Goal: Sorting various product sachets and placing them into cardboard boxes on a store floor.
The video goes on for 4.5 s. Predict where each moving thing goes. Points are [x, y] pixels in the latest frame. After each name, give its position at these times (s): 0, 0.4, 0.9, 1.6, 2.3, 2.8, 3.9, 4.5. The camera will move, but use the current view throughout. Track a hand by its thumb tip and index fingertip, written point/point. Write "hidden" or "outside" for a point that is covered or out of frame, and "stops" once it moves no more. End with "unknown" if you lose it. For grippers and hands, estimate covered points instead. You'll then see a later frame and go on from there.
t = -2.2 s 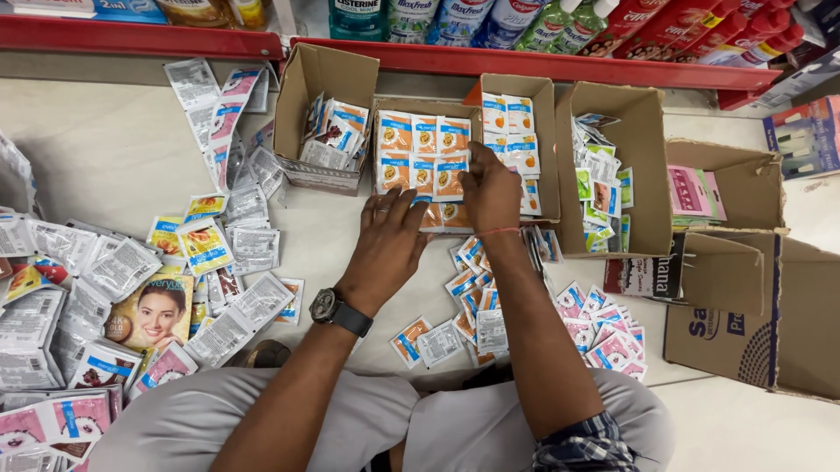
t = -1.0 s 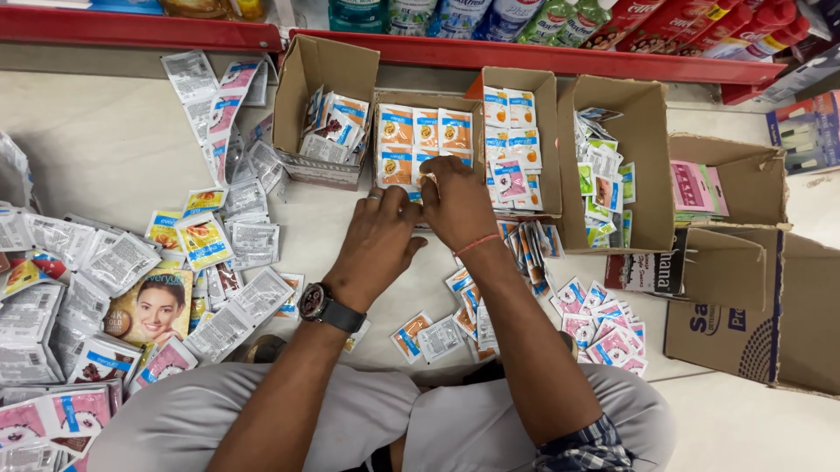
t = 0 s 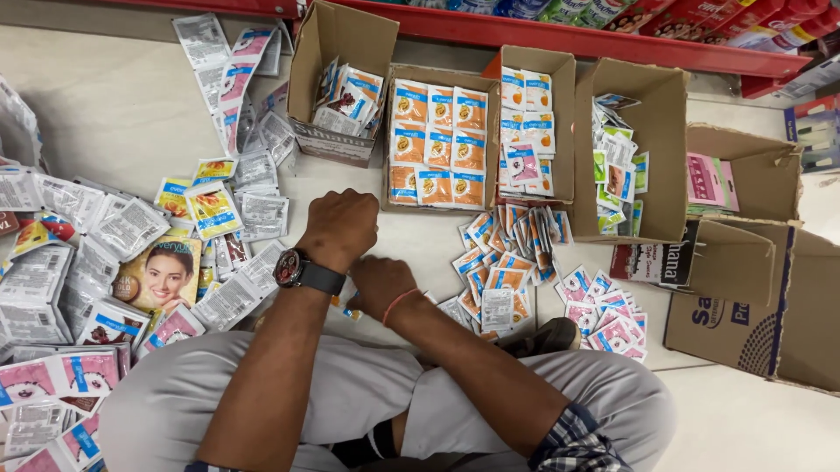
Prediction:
white apricot sachet: [346, 307] [357, 287] [420, 236] [528, 153] [556, 135] [577, 134] [574, 198] [515, 179]
pink sachet: [521, 163] [521, 163] [521, 163] hidden hidden [576, 204] [606, 315] hidden
left hand: [369, 228]/[364, 226] [365, 237]/[365, 232] [412, 233]/[408, 218] [492, 214]/[491, 163] [518, 170]/[512, 183] [560, 221]/[559, 213] [594, 301]/[594, 296] [501, 193]/[517, 130]
right hand: [351, 308]/[360, 277] [371, 286]/[370, 274] [427, 224]/[429, 205] [534, 160]/[542, 127] [571, 140]/[563, 128] [592, 139]/[583, 122] [589, 204]/[586, 189] [538, 184]/[526, 160]

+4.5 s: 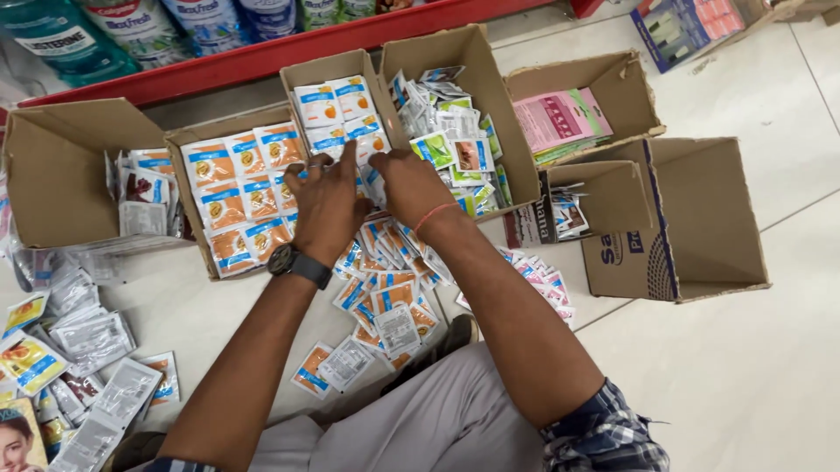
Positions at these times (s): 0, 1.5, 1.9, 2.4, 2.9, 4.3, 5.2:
white apricot sachet: [374, 185] [392, 178] stops
orange scrub sachet: [160, 379] [160, 379] [160, 379] [160, 379] [227, 342] [259, 216] [170, 294]
left hand: [365, 204]/[348, 141] [169, 340]/[168, 326] [183, 361]/[180, 323] [202, 342]/[206, 336] [230, 317]/[222, 288] [220, 270]/[198, 238] [210, 287]/[185, 250]
right hand: [393, 184]/[372, 165] [285, 339]/[276, 320] [268, 372]/[257, 344] [252, 370]/[250, 332] [249, 321]/[247, 307] [294, 217]/[305, 185] [209, 265]/[201, 255]

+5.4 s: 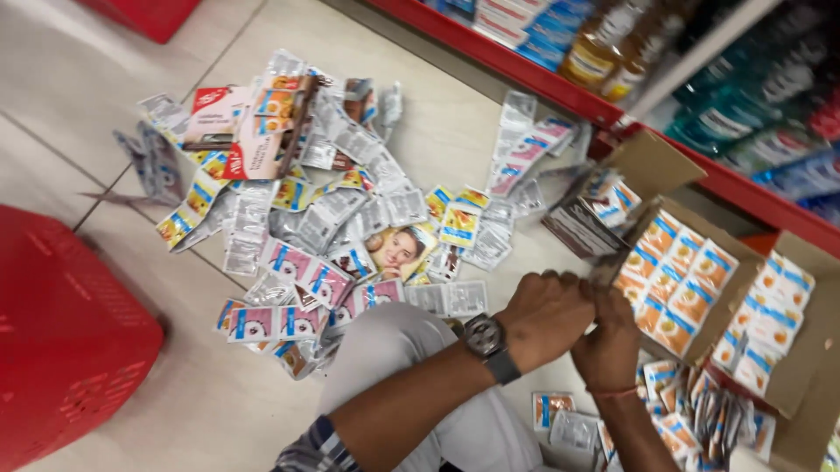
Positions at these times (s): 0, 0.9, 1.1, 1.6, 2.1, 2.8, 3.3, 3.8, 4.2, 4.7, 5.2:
walnut scrub display card: [269, 127] [229, 118] [217, 131] [374, 216] [251, 36] outside stops
walnut scrub display card: [214, 118] [214, 118] [214, 118] [214, 118] [214, 118] [214, 118] [214, 118] [214, 118] [233, 153] [188, 113] [354, 201]
brown and white sachet: hidden [251, 118] [251, 118] [251, 118] [264, 119] [278, 120] [273, 164] [346, 257] stops
left hand: [574, 308]/[578, 297] [237, 178]/[232, 165] [223, 190]/[241, 184] [360, 270]/[376, 238] [274, 95]/[260, 73] [313, 172]/[273, 134] [303, 207]/[300, 179] [331, 214]/[327, 195] [256, 169]/[258, 154] [158, 160]/[160, 160] [325, 223]/[328, 219]
right hand: [574, 312]/[583, 282] [468, 310]/[477, 280] [457, 303]/[465, 274] [458, 302]/[465, 274] [459, 299]/[464, 272] [458, 297]/[464, 272] [455, 297]/[461, 274] [455, 296]/[461, 274] [454, 297]/[459, 276] [454, 297]/[460, 277] [431, 240]/[424, 220]

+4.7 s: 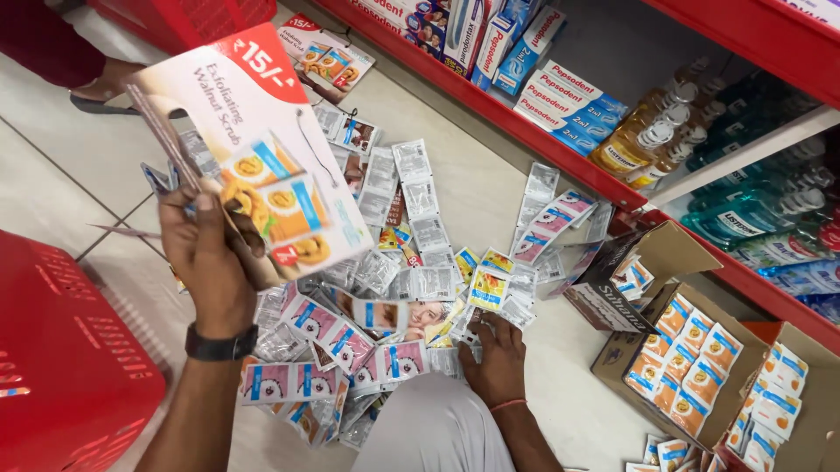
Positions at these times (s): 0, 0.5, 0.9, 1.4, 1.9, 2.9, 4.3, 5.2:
walnut scrub display card: [252, 157] [391, 252] [352, 123] [302, 38] [302, 38] [302, 38] hidden hidden
yellow card with woman's face: [430, 319] [430, 319] [430, 319] [430, 319] [430, 319] [432, 318] [455, 253] [522, 312]
left hand: [206, 196]/[205, 194] [353, 267]/[353, 261] [344, 205]/[343, 179] [344, 151]/[326, 132] [377, 195]/[380, 178] [437, 338]/[429, 285] [470, 308]/[461, 264] outside/[635, 447]
right hand: [463, 348]/[471, 328] [456, 294]/[447, 272] [408, 168]/[409, 151] [458, 224]/[460, 202] [501, 360]/[505, 334] [469, 357]/[476, 336] [554, 423]/[558, 389] outside

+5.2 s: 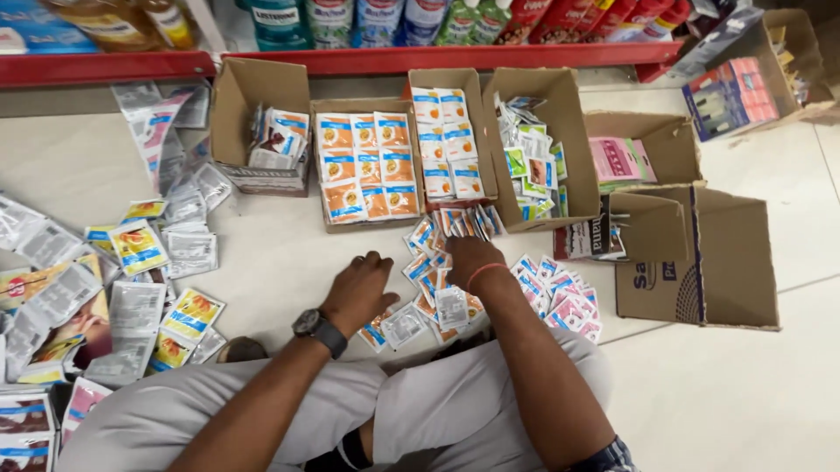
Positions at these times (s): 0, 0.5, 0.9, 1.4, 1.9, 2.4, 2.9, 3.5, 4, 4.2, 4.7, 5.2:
shallow cardboard box of orange sachets: [367, 164] [367, 164] [367, 164] [367, 164] [367, 169] [365, 202] [363, 209] stops
orange scrub sachet: hidden hidden [422, 277] [403, 265] [405, 214] [388, 225] [375, 252] [375, 251] hidden hidden hidden hidden
orange scrub sachet: hidden hidden hidden hidden hidden hidden hidden hidden hidden hidden [452, 228] [405, 247]
left hand: [395, 298]/[388, 270] [392, 297]/[387, 277] [403, 294]/[400, 269] [387, 259]/[390, 257] [355, 244]/[358, 234] [340, 269]/[345, 273] [363, 258]/[358, 227] [367, 258]/[358, 239] [386, 255]/[372, 229] [388, 252]/[378, 234] [396, 253]/[396, 234] [394, 242]/[409, 231]
right hand: [451, 277]/[450, 253] [445, 267]/[444, 262] [433, 285]/[435, 278] [408, 265]/[406, 248] [415, 225]/[420, 210] [395, 240]/[392, 223] [373, 267]/[377, 240] [386, 264]/[374, 254] [461, 230]/[469, 226] [479, 230]/[485, 228] [449, 247]/[466, 240] [400, 269]/[412, 266]

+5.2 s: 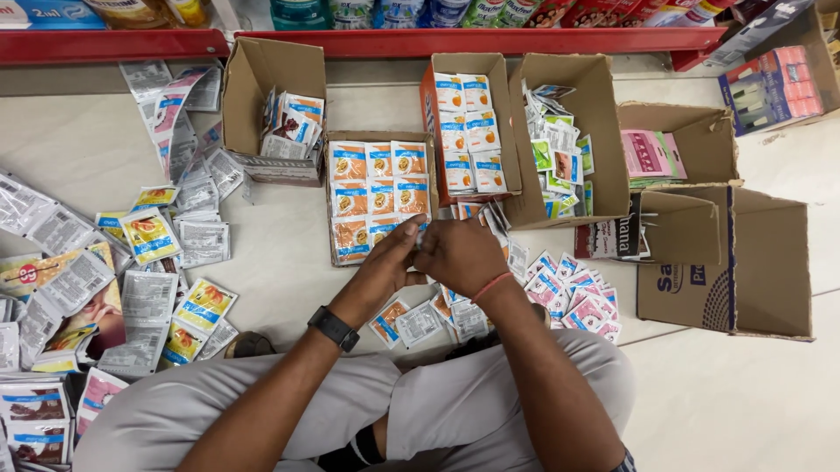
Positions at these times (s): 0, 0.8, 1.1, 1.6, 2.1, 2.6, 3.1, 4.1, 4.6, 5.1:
orange scrub sachet: [423, 236] [420, 236] [427, 223] [413, 235] [409, 236] hidden hidden [387, 254] stops
orange scrub sachet: hidden [389, 239] [374, 233] [384, 263] [383, 262] [386, 212] [383, 220] [350, 160] stops
left hand: [411, 231]/[427, 219] [404, 227]/[407, 208] [381, 211]/[380, 204] [395, 234]/[393, 225] [389, 229]/[390, 226] [370, 204]/[375, 188] [372, 208]/[372, 174] [359, 219]/[356, 188] [361, 214]/[353, 190] [395, 224]/[388, 197]
right hand: [417, 259]/[429, 255] [424, 236]/[439, 223] [436, 221]/[438, 212] [420, 233]/[421, 217] [420, 245]/[411, 234] [399, 219]/[405, 199] [392, 220]/[393, 189] [377, 206]/[359, 171] [378, 213]/[357, 175] [460, 199]/[463, 197]

